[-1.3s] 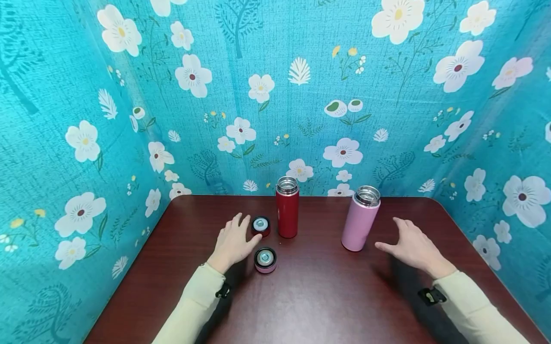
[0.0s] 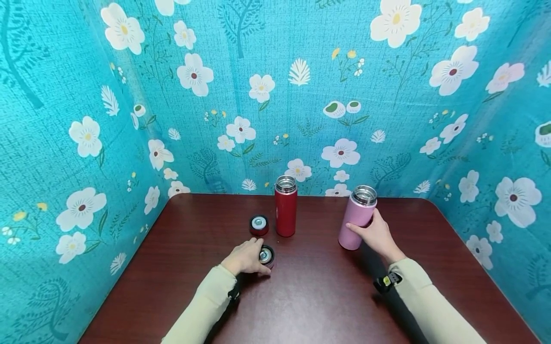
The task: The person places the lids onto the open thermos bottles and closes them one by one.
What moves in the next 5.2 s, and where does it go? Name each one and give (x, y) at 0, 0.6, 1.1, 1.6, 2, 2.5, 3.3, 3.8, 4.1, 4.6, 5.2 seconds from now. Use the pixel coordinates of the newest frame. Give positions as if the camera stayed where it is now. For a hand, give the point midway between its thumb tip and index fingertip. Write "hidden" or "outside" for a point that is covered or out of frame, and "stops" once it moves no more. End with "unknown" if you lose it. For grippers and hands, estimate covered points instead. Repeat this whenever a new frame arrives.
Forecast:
pink thermos bottle: (356, 220) (354, 223) (348, 231) (339, 240) (333, 244) stops
pink thermos lid: (266, 257) (267, 258) (269, 253) (272, 246) (273, 240) (274, 231) (275, 229) (275, 227) (277, 224) (285, 221) (289, 220)
left hand: (272, 259) (271, 262) (276, 254) (279, 247) (280, 238) (281, 229) (282, 228) (286, 224) (288, 222) (292, 220) (297, 217)
right hand: (361, 216) (358, 219) (350, 226) (341, 236) (334, 240) stops

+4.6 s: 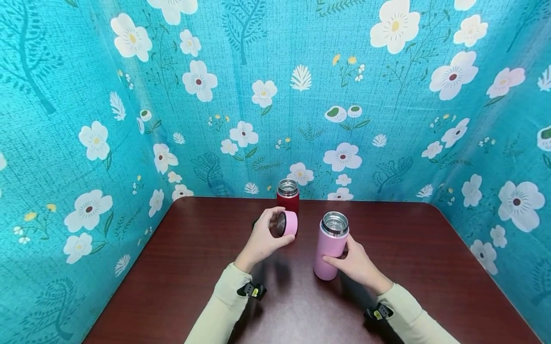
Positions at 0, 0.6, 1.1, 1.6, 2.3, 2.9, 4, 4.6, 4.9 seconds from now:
pink thermos lid: (287, 224) (291, 222) (297, 219) (306, 214) (323, 214) (334, 217) stops
left hand: (294, 222) (299, 219) (305, 217) (314, 212) (330, 213) (341, 216) stops

